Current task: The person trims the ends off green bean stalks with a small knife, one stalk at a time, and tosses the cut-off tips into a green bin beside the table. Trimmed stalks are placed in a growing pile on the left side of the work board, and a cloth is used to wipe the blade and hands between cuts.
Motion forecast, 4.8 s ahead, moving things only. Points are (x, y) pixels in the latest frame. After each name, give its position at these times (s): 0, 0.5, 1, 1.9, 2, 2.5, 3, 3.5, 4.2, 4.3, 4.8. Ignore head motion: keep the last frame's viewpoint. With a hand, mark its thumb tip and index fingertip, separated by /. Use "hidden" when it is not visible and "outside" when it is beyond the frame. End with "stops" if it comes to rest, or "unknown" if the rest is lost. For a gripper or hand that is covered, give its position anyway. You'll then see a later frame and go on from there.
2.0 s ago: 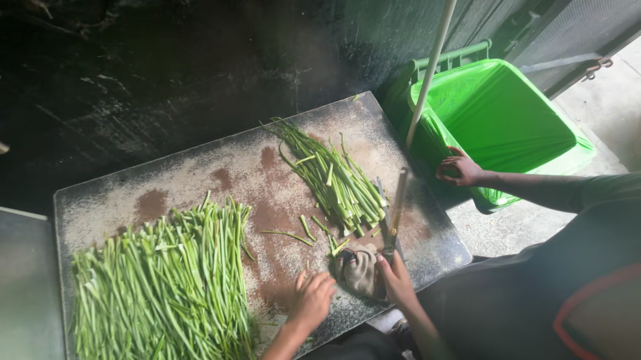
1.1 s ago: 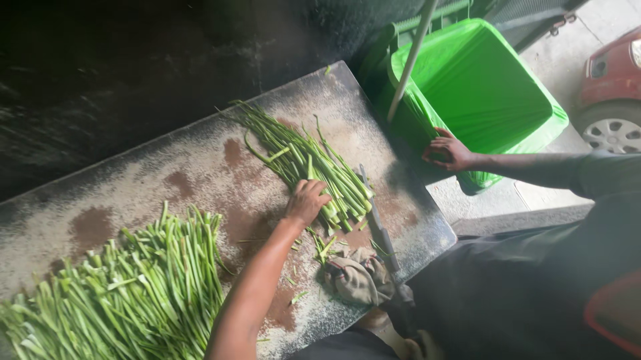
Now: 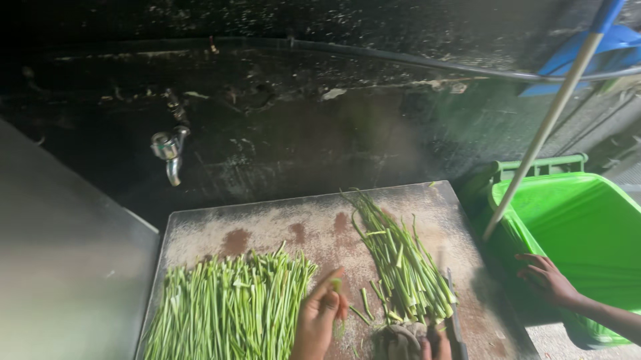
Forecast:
small kitchen knife: hidden (413, 325) outside outside outside outside hidden hidden hidden hidden hidden
green stalk: (337, 290) (386, 355) outside outside outside outside outside outside outside outside (427, 355)
left hand: (332, 296)/(342, 278) outside/(385, 329) outside/(404, 351) outside outside outside/(421, 358) outside/(421, 359) outside/(423, 358) outside/(425, 352) outside/(419, 348) outside/(420, 353)
right hand: (435, 323)/(437, 313) (420, 356)/outside outside outside outside outside outside outside outside/(415, 358) outside outside

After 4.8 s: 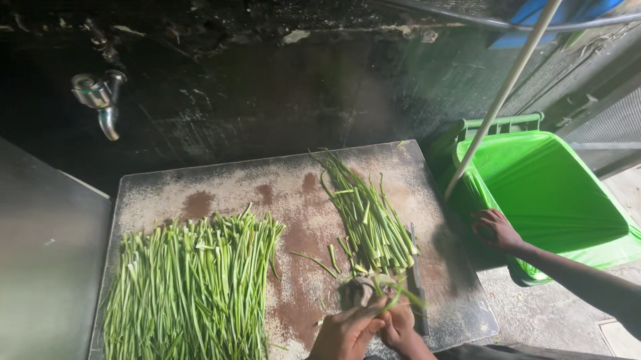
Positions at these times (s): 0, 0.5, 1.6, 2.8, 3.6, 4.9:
small kitchen knife: hidden hidden (312, 326) (375, 273) (363, 316) hidden
green stalk: (391, 302) hidden (345, 343) (329, 268) (371, 323) (368, 322)
right hand: (395, 312)/(382, 308) (370, 267)/(357, 268) (343, 334)/outside (381, 312)/(375, 320) (381, 324)/(374, 323) (376, 329)/(365, 322)

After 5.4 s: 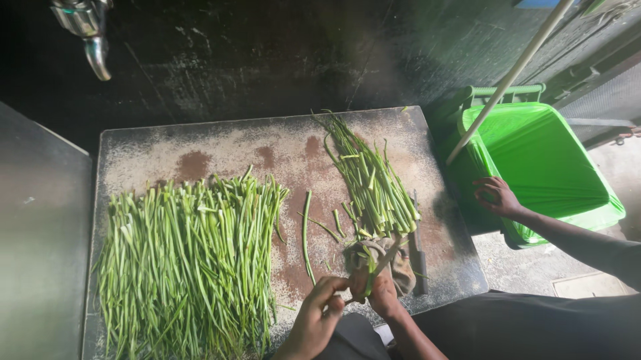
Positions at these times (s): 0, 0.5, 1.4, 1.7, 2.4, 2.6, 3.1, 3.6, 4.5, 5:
small kitchen knife: (385, 261) (305, 333) (324, 287) (353, 269) (362, 266) (364, 275) (363, 273) (360, 277) (365, 276) (366, 275)
green stalk: (368, 283) (326, 293) (271, 224) hidden hidden hidden hidden hidden hidden hidden
split green stalk strip: (304, 250) (304, 250) (304, 250) (314, 235) (380, 265) (388, 273) (385, 271) (380, 275) (389, 280) (388, 276)
left hand: (341, 298)/(352, 284) (327, 240)/(333, 231) (294, 192)/(281, 179) (320, 198)/(314, 197) (373, 275)/(381, 252) (380, 282)/(390, 257) (376, 288)/(383, 259) (369, 289)/(374, 270) stops
right hand: (384, 282)/(361, 290) (331, 316)/(341, 301) (340, 297)/(341, 311) (356, 281)/(358, 294) (378, 273)/(369, 266) (383, 279)/(372, 272) (383, 274)/(373, 279) (374, 281)/(369, 281) (377, 283)/(367, 282) (380, 282)/(365, 280)

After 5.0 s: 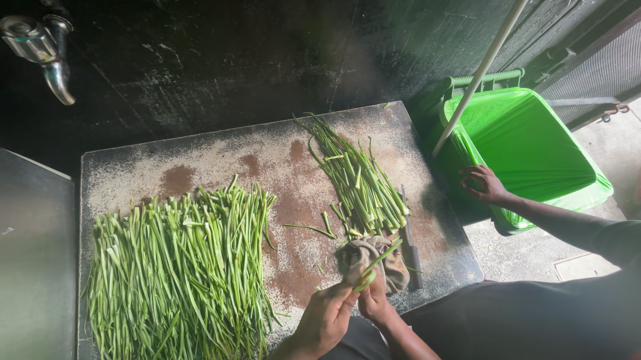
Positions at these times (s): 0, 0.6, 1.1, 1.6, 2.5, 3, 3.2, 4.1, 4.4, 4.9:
small kitchen knife: (355, 275) (348, 272) (293, 288) (336, 283) (407, 273) (354, 286) (406, 246) (381, 271) (371, 281) (371, 283)
split green stalk strip: (368, 276) (362, 273) (321, 318) (252, 269) hidden hidden hidden hidden hidden hidden
green stalk: hidden hidden hidden hidden (372, 232) (377, 281) (386, 277) (392, 281) (386, 282) (384, 281)
left hand: (357, 293)/(362, 269) (351, 287)/(350, 283) (301, 281)/(314, 288) (248, 229)/(252, 235) (368, 225)/(378, 230) (372, 297)/(372, 260) (378, 300)/(377, 265) (373, 308)/(376, 271) (374, 306)/(374, 273) (368, 302)/(371, 276)
right hand: (369, 281)/(355, 280) (355, 271)/(346, 274) (309, 293)/(320, 322) outside/(307, 353) (404, 290)/(392, 293) (383, 287)/(383, 280) (397, 278)/(379, 280) (401, 286)/(378, 285) (390, 289)/(371, 278) (377, 291)/(365, 284)

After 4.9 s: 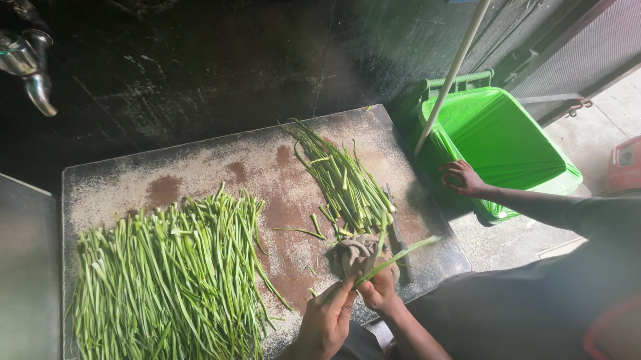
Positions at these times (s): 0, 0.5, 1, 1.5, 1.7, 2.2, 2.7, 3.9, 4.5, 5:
small kitchen knife: (359, 277) (346, 267) hidden hidden hidden (350, 225) (328, 280) (329, 259) (322, 259) (337, 259)
green stalk: (371, 274) (360, 265) (356, 279) (310, 267) (301, 258) (332, 263) (340, 275) (341, 257) (343, 251) (335, 278)
left hand: (355, 294)/(357, 268) (354, 283)/(353, 270) (322, 269)/(329, 257) (302, 210)/(307, 213) (297, 207)/(298, 204) (329, 269)/(329, 250) (339, 287)/(337, 264) (334, 281)/(334, 268) (333, 273)/(333, 260) (322, 280)/(322, 266)
right hand: (364, 284)/(353, 279) (360, 273)/(349, 273) (369, 249)/(351, 270) (408, 196)/(409, 193) (429, 174)/(427, 167) (351, 261)/(347, 255) (348, 279)/(340, 272) (342, 272)/(339, 275) (340, 264)/(334, 276) (345, 252)/(330, 274)

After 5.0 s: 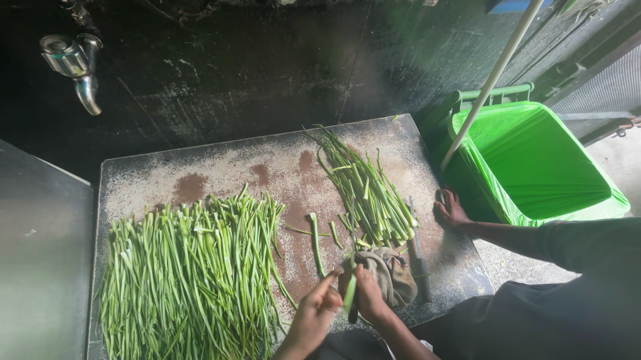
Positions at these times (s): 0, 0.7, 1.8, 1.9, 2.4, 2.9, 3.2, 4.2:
small kitchen knife: (353, 272) hidden (338, 275) (341, 283) (357, 278) (364, 277) (356, 285) (306, 311)
green stalk: (350, 292) (274, 268) hidden hidden hidden hidden hidden hidden
split green stalk strip: (319, 262) (319, 262) (346, 284) (352, 287) (372, 278) (374, 282) (372, 279) (333, 310)
left hand: (336, 293)/(337, 278) (271, 219)/(262, 215) (350, 291)/(352, 267) (353, 294)/(355, 273) (359, 307)/(362, 283) (359, 308)/(360, 277) (358, 305)/(361, 279) (335, 255)/(341, 260)
right hand: (361, 266)/(345, 287) (330, 339)/(340, 347) (351, 286)/(349, 284) (359, 290)/(353, 290) (373, 289)/(362, 295) (376, 288)/(362, 296) (369, 289)/(359, 293) (338, 340)/(347, 344)

